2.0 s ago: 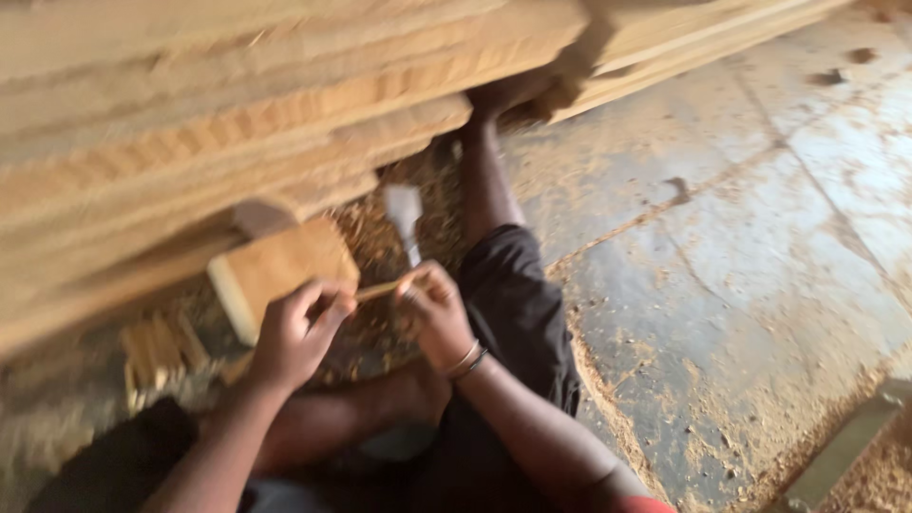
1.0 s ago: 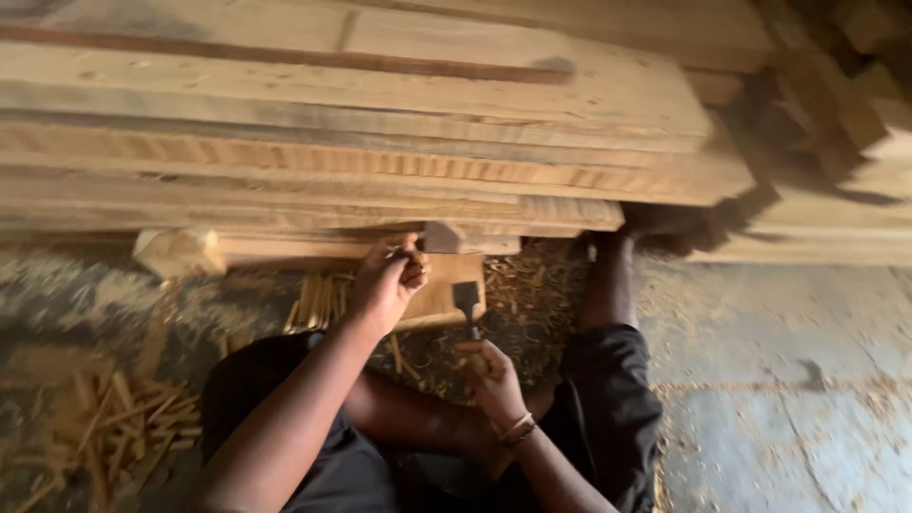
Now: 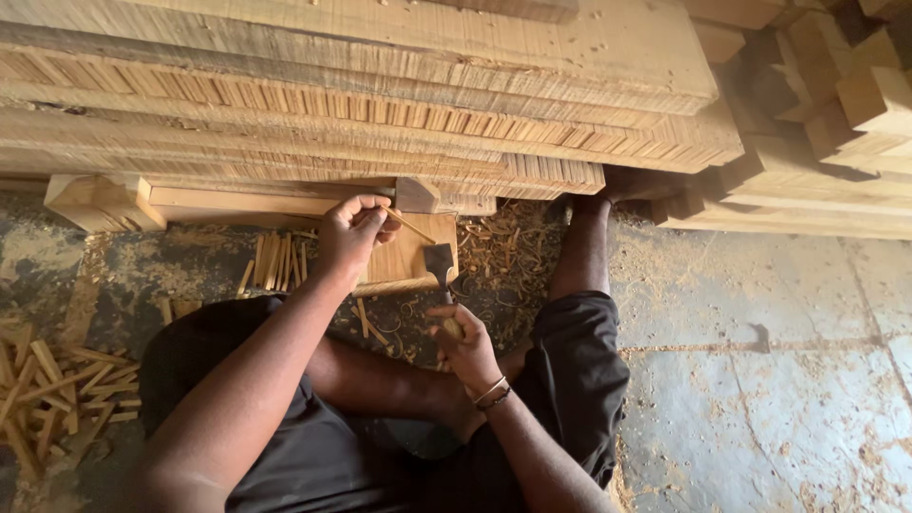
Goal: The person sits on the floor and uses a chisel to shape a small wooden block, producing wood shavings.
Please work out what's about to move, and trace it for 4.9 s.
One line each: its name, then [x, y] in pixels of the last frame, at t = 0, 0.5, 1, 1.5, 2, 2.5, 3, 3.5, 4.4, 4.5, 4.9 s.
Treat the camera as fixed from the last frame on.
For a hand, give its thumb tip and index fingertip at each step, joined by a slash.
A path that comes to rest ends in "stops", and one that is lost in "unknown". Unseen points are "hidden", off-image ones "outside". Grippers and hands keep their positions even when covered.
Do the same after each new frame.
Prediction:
wide-blade chisel with wooden handle: [446, 296] [445, 294] [452, 283] [435, 272] [427, 270] [422, 259] [436, 267] [424, 268] [491, 256] [484, 256] [432, 328]
thin wooden stick: [409, 228] [405, 233] [412, 233] [412, 234] [409, 233] [408, 233] [412, 235] [409, 235] [401, 227] [396, 245] [342, 243]
left hand: [382, 211]/[386, 202] [397, 242]/[394, 244] [413, 259]/[409, 253] [413, 255]/[403, 245] [411, 253]/[400, 240] [402, 243]/[401, 233] [412, 251]/[403, 235] [405, 247]/[403, 238] [389, 239]/[395, 242] [375, 235]/[382, 233] [262, 257]/[272, 258]
right hand: [432, 329]/[428, 316] [432, 329]/[429, 317] [440, 320]/[443, 289] [437, 291]/[441, 266] [425, 291]/[432, 264] [417, 274]/[425, 247] [437, 288]/[444, 261] [424, 285]/[428, 260] [487, 270]/[497, 245] [478, 273]/[489, 246] [444, 357]/[438, 318]

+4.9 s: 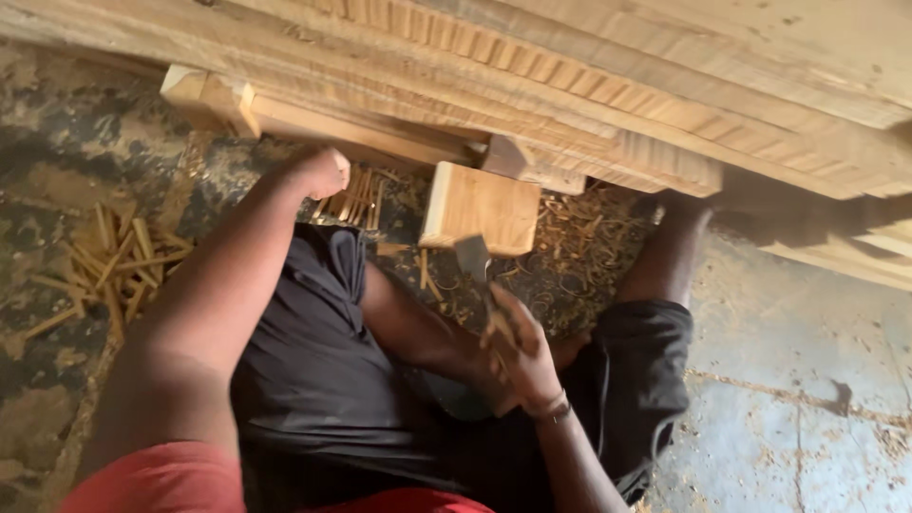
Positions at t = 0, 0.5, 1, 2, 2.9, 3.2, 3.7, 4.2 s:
wide-blade chisel with wooden handle: [487, 298] [462, 302] [454, 298] [465, 301] [464, 308] [467, 261] [461, 303] [480, 296]
thin wooden stick: [417, 184] [360, 167] hidden hidden hidden hidden hidden hidden
thin wooden stick: hidden hidden hidden hidden hidden hidden [161, 196] [481, 174]
left hand: [336, 178]/[344, 181] [332, 163]/[326, 162] [330, 185]/[327, 182] [354, 172]/[334, 162] [112, 244]/[105, 240] [104, 241]/[92, 237] [142, 186]/[127, 171] [468, 147]/[472, 113]
right hand: [492, 331]/[496, 289] [455, 322]/[467, 293] [456, 315]/[453, 289] [462, 317]/[464, 289] [459, 316]/[459, 295] [469, 274]/[472, 252] [458, 322]/[468, 291] [470, 335]/[489, 289]

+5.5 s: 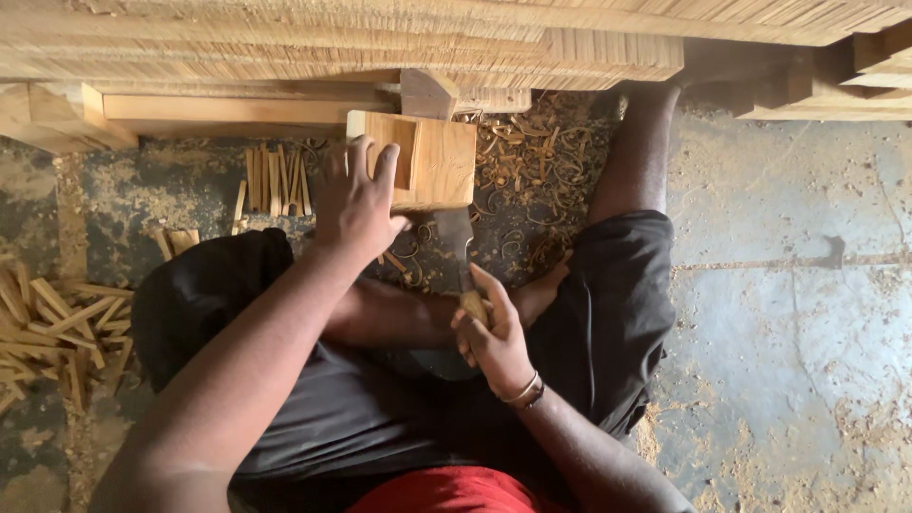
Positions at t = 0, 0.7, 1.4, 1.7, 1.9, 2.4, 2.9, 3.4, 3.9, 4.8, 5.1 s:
wide-blade chisel with wooden handle: [466, 278] [466, 265] [457, 276] [468, 267] [458, 262] [442, 262] [436, 258] [436, 255] [431, 221] [524, 196] [517, 208]
left hand: [403, 224]/[388, 144] [416, 216]/[384, 138] [420, 183]/[416, 172] [420, 184]/[418, 170] [420, 186]/[418, 164] [498, 270]/[485, 271] [494, 262]/[476, 264] [496, 252]/[475, 258] [491, 222]/[472, 227] [452, 187]/[442, 193] [419, 163]/[410, 128]
right hand: [462, 319]/[473, 265] [465, 297]/[471, 256] [452, 308]/[463, 267] [458, 302]/[475, 257] [453, 298]/[467, 251] [444, 310]/[440, 303] [437, 303]/[435, 302] [435, 295]/[437, 288] [428, 264]/[432, 259] [497, 225]/[535, 181] [496, 223]/[527, 187]

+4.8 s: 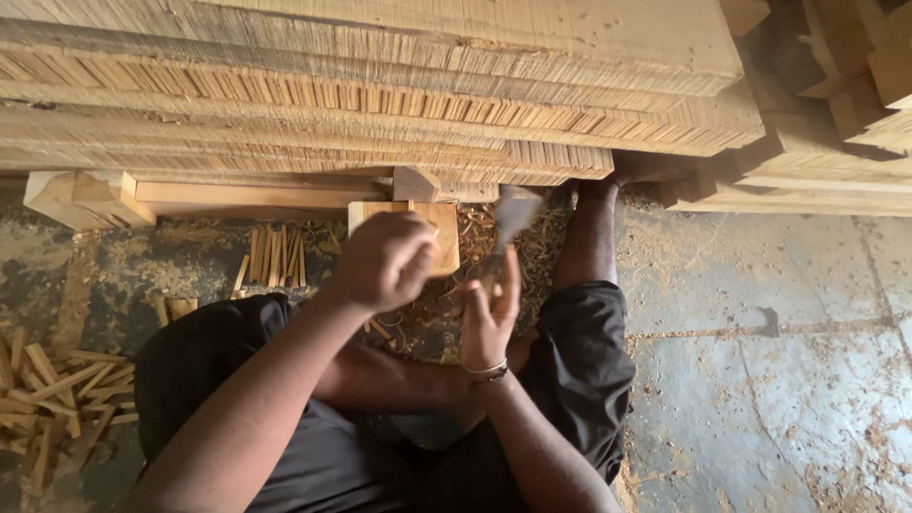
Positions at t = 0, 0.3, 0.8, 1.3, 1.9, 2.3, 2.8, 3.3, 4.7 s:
wide-blade chisel with wooden handle: [497, 256] [492, 268] [487, 261] [446, 272] [452, 287] [428, 310] [419, 299] [427, 255] [620, 255]
thin wooden stick: [412, 211] [413, 225] [409, 241] [404, 224] [413, 223] [412, 224] [412, 224] hidden hidden
left hand: [437, 246]/[428, 252] [408, 231]/[402, 202] [410, 243]/[411, 247] [400, 250]/[403, 236] [411, 247]/[410, 230] [472, 321]/[457, 321] [474, 300]/[465, 302] [474, 250]/[467, 250] [499, 241]/[494, 240]
right hand: [475, 281]/[506, 245] [475, 280]/[501, 251] [468, 281]/[496, 249] [436, 297]/[453, 262] [441, 316]/[458, 276] [421, 350]/[423, 340] [417, 339]/[419, 331] [420, 279]/[424, 283] [595, 270]/[625, 244]

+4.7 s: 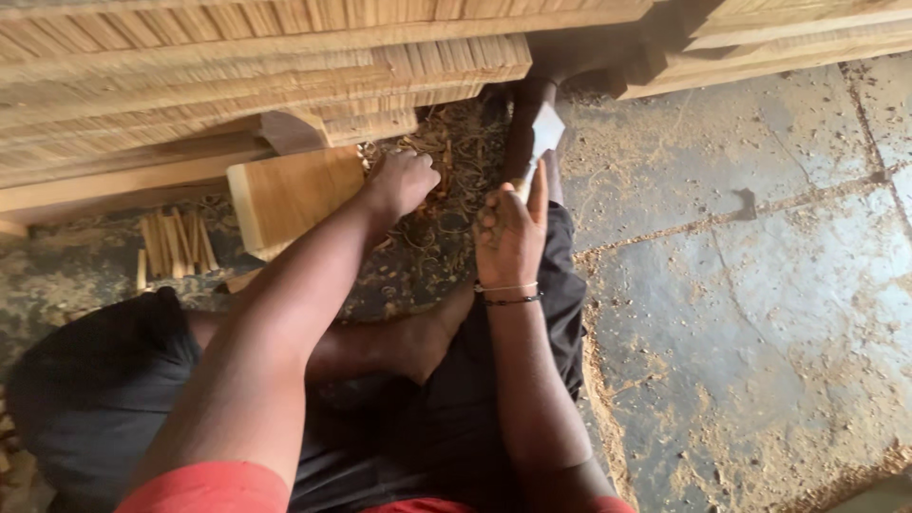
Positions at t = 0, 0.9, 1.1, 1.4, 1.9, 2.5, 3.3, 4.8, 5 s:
wide-blade chisel with wooden handle: [532, 170] [472, 171] [464, 178] [463, 177] [382, 213] [333, 212] [375, 199] [354, 277] [338, 282]
thin wooden stick: hidden [404, 225] [386, 223] [379, 213] [289, 192] [284, 186] [277, 196] [211, 191] [211, 191]
left hand: [423, 181]/[419, 181] [406, 242]/[416, 214] [400, 236]/[423, 189] [385, 226]/[386, 212] [322, 205]/[306, 193] [313, 205]/[294, 194] [299, 206]/[301, 201] [351, 230]/[352, 227] [391, 277]/[377, 285]
right hand: [504, 192]/[539, 156] [449, 205]/[481, 162] [442, 208]/[474, 163] [439, 208]/[472, 164] [370, 254]/[390, 198] [334, 235]/[342, 198] [378, 224]/[382, 182] [348, 313]/[361, 265] [342, 325]/[345, 316]

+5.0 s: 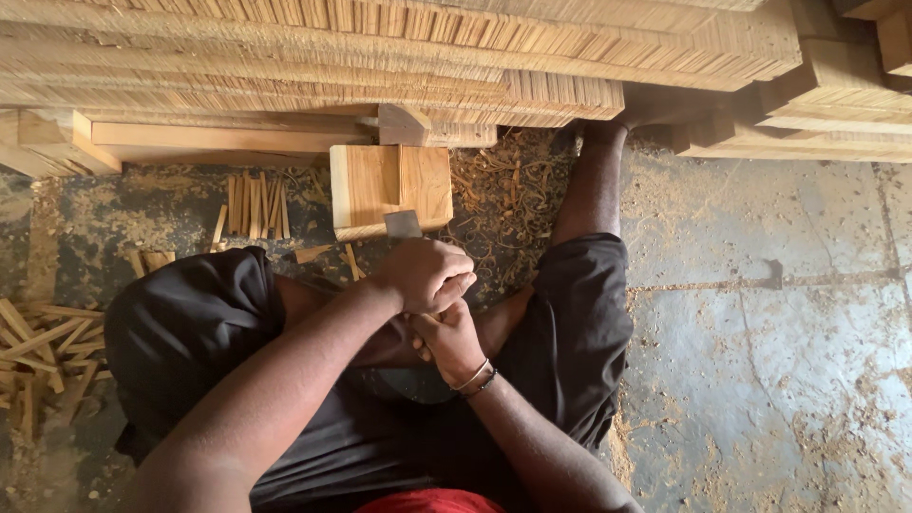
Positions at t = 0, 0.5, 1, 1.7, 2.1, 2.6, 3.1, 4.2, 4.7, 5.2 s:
wide-blade chisel with wooden handle: [415, 272] [414, 268] [411, 208] [502, 204] [480, 214] [435, 234] [423, 272] [420, 196] [467, 194] [445, 214]
left hand: [469, 277]/[452, 283] [468, 265]/[454, 273] [462, 201]/[454, 206] [392, 160]/[391, 160] [410, 206]/[408, 184] [394, 197]/[394, 197] [465, 275]/[465, 271] [466, 180]/[452, 188] [390, 167]/[393, 164] [385, 192]/[380, 199]
right hand: [410, 313]/[413, 306] [409, 308]/[411, 305] [404, 242]/[407, 243] [476, 238]/[510, 191] [462, 246]/[489, 202] [426, 273]/[443, 222] [419, 314]/[419, 303] [408, 228]/[408, 222] [457, 235]/[473, 182] [438, 251]/[454, 203]

